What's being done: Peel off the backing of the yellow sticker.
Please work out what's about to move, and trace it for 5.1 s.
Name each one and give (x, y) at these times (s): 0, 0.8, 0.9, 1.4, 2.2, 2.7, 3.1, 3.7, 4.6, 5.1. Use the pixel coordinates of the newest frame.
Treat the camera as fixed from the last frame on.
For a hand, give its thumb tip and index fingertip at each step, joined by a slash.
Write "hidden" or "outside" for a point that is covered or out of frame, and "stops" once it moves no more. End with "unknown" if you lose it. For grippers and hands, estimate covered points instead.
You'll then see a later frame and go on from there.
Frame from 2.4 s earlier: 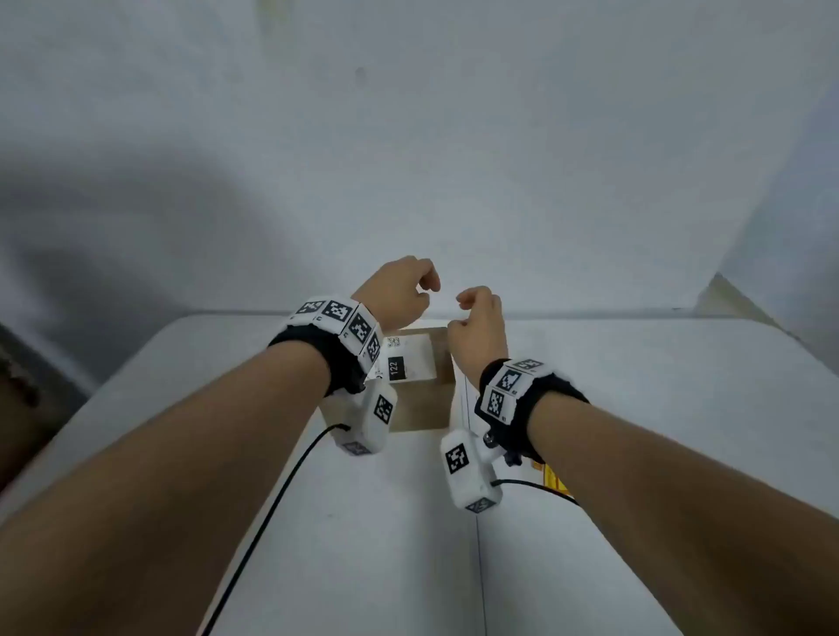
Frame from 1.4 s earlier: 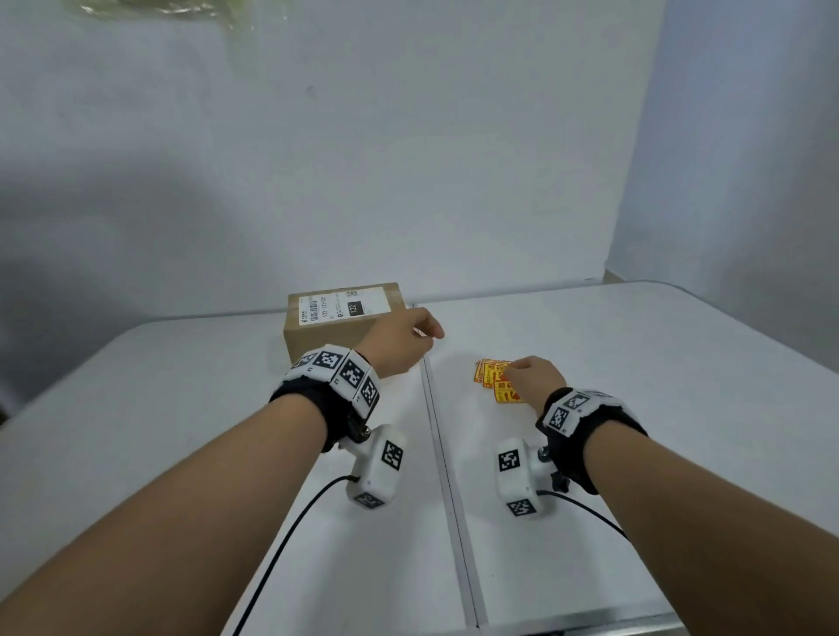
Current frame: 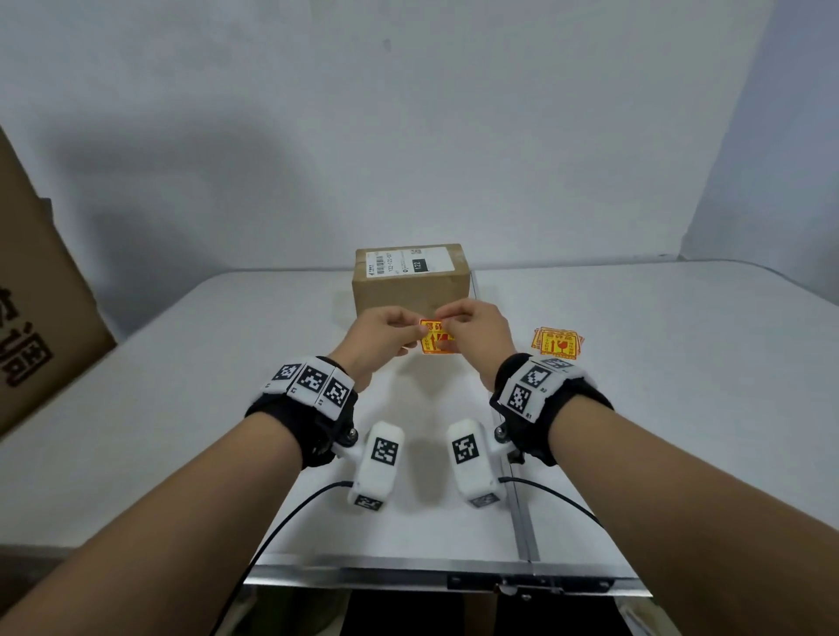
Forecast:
yellow sticker with red print: (437, 337) (437, 342) (431, 329) (428, 319) (437, 322) (438, 321) (438, 321) (434, 333) (420, 341) (421, 341)
right hand: (448, 325)/(437, 316) (449, 323)/(435, 313) (448, 317)/(436, 300) (437, 320)/(431, 315) (446, 320)/(438, 318) (447, 318)/(438, 316) (449, 317)/(440, 315) (437, 316)/(436, 317) (423, 328)/(420, 328) (426, 329)/(421, 327)

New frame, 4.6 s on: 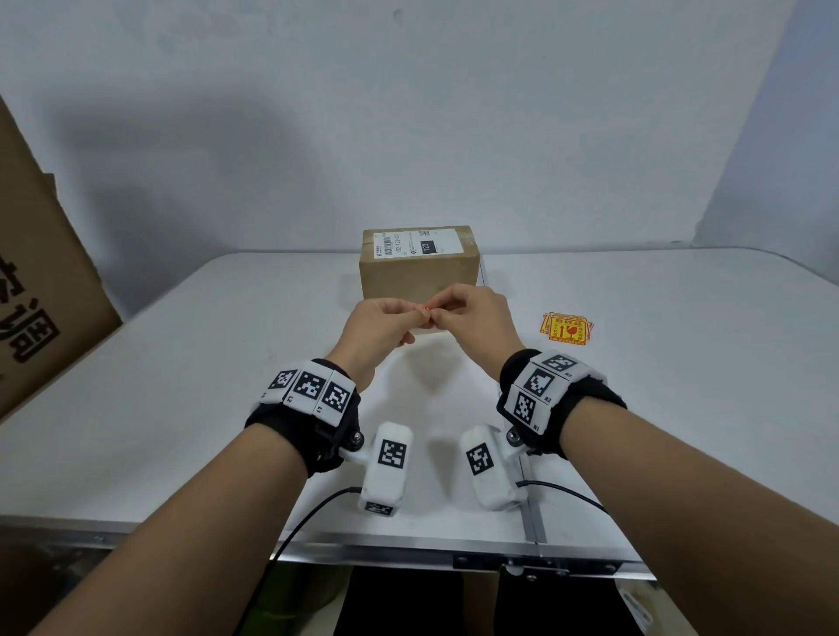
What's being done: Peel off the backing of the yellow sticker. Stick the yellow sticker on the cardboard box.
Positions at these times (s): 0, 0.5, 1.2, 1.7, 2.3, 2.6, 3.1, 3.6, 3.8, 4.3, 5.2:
yellow sticker with red print: (429, 323) (430, 324) (433, 322) (432, 318) (433, 320) (436, 317) (441, 322) (424, 316) (426, 316) (433, 315) (437, 304)
left hand: (428, 309)/(428, 316) (428, 310)/(429, 318) (432, 307)/(433, 316) (429, 305)/(432, 313) (433, 311)/(432, 319) (434, 307)/(433, 316) (418, 320)/(421, 325) (427, 309)/(423, 293) (427, 307)/(427, 291) (435, 307)/(438, 292) (450, 306)/(447, 304)
right hand: (431, 310)/(428, 309) (435, 311)/(430, 309) (439, 310)/(434, 309) (436, 307)/(431, 308) (439, 309)/(436, 317) (444, 303)/(437, 309) (459, 319)/(458, 306) (456, 316)/(450, 329) (452, 324)/(444, 328) (454, 328)/(450, 329) (453, 318)/(447, 321)

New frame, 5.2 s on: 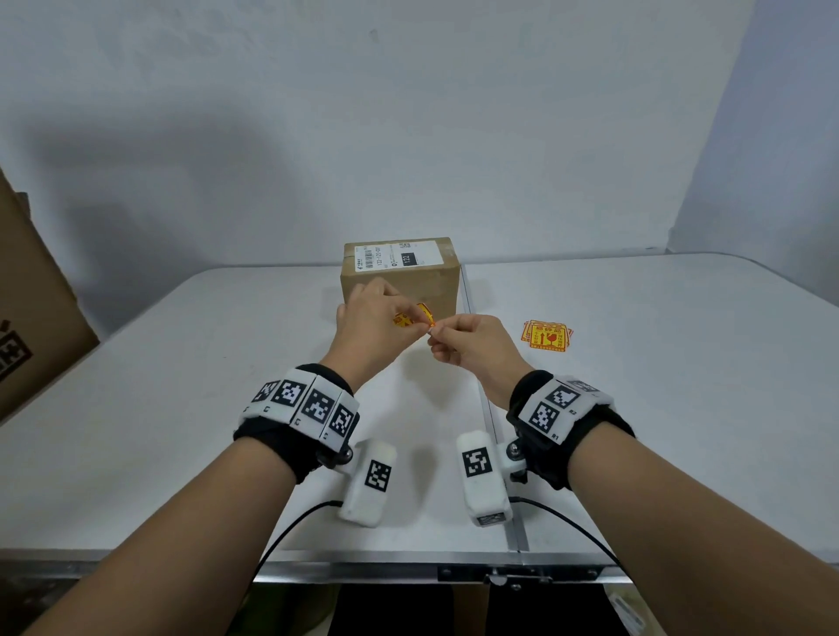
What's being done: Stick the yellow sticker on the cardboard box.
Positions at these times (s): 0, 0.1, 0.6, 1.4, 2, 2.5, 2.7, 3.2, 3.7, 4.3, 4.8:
yellow sticker with red print: (417, 316) (418, 314) (428, 316) (428, 306) (430, 309) (434, 315) (430, 326) (427, 316) (429, 314) (426, 320) (428, 314)
right hand: (433, 330)/(428, 333) (432, 328)/(427, 332) (432, 327)/(428, 331) (437, 316)/(430, 319) (439, 317)/(433, 323) (440, 320)/(439, 324) (438, 321)/(437, 326) (437, 307)/(434, 322) (437, 312)/(433, 322) (435, 300)/(435, 320) (436, 314)/(435, 323)

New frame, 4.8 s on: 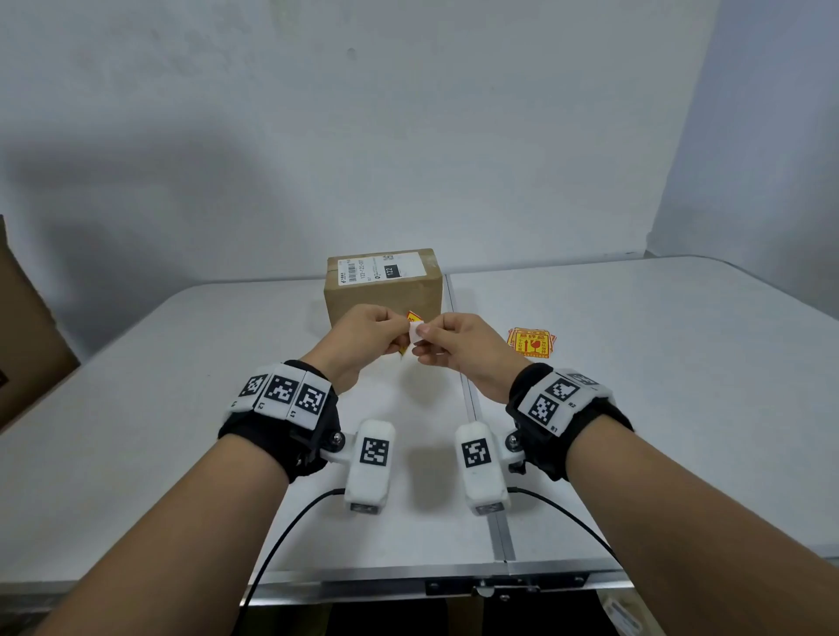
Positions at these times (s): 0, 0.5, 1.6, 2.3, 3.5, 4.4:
yellow sticker with red print: (410, 325) (421, 322) (423, 326) (422, 318) (427, 320) (421, 332)
white sticker backing paper: (416, 333) (423, 332) (427, 331) (426, 320) (431, 319) (428, 336)
left hand: (408, 325)/(411, 337) (425, 333)/(419, 340) (419, 332)/(420, 338) (416, 322)/(419, 330) (427, 334)/(422, 343) (427, 338)/(424, 347)

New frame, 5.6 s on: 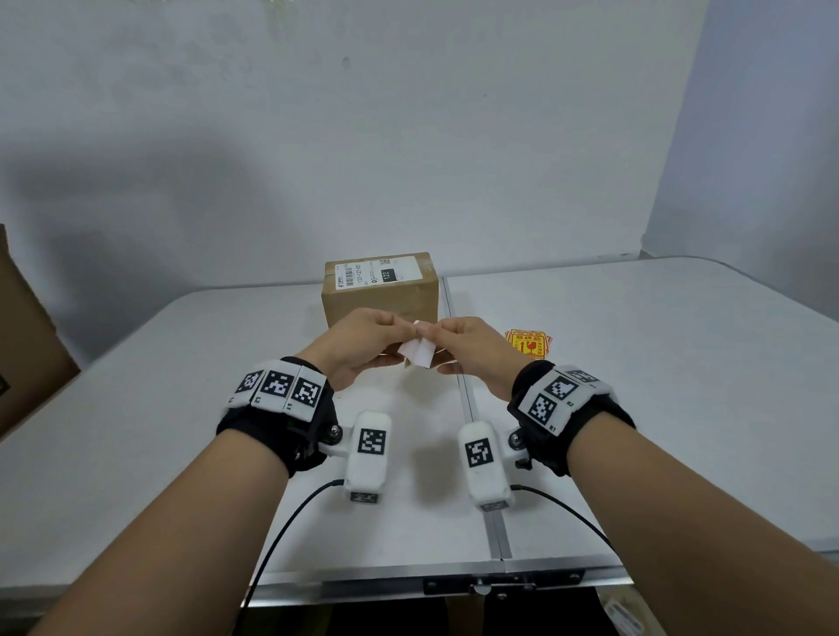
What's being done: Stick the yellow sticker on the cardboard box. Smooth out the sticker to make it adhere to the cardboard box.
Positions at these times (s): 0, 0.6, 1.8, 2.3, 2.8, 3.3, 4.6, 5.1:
yellow sticker with red print: (412, 350) (409, 331) (406, 332) (405, 328) (404, 324) (400, 317) (442, 310) (425, 299)
white sticker backing paper: (421, 351) (419, 334) (414, 340) (415, 335) (417, 332) (425, 328) hidden hidden
left hand: (418, 329)/(421, 338) (401, 322)/(403, 322) (406, 316)/(412, 323) (401, 312)/(404, 320) (396, 315)/(398, 313) (387, 310)/(388, 310) (438, 316)/(426, 315) (422, 332)/(415, 323)
right hand: (417, 322)/(415, 343) (431, 319)/(422, 331) (419, 318)/(417, 338) (426, 319)/(425, 336) (430, 322)/(428, 331) (440, 322)/(438, 330) (450, 299)/(446, 310) (440, 295)/(437, 297)

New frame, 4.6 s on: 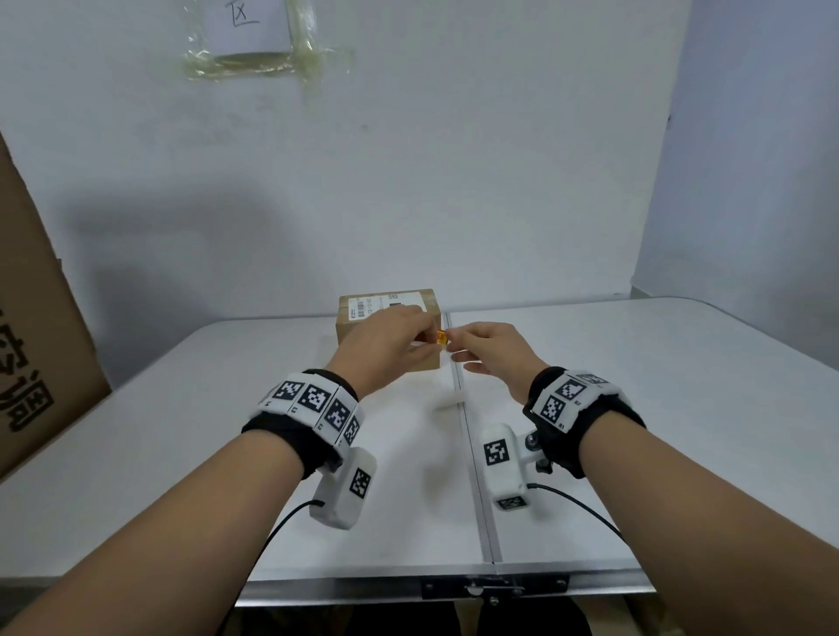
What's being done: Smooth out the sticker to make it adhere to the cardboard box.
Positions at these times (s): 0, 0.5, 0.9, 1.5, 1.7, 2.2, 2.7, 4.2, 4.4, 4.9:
yellow sticker with red print: (442, 337) (428, 328) (398, 326) (393, 333) stops
left hand: (439, 342)/(428, 342) (424, 357)/(418, 349) (361, 307)/(377, 306) (383, 335)/(379, 324) (376, 329)/(375, 327) (375, 327)/(373, 327) (373, 326)/(373, 327) (384, 321)/(390, 311) stops
right hand: (449, 328)/(446, 338) (441, 325)/(438, 327) (416, 313)/(414, 313) (403, 326)/(403, 323) (404, 325)/(405, 323) (405, 326)/(404, 325) (406, 324)/(411, 322) (406, 324)/(409, 312) (402, 327)/(408, 310) (400, 333)/(405, 307)

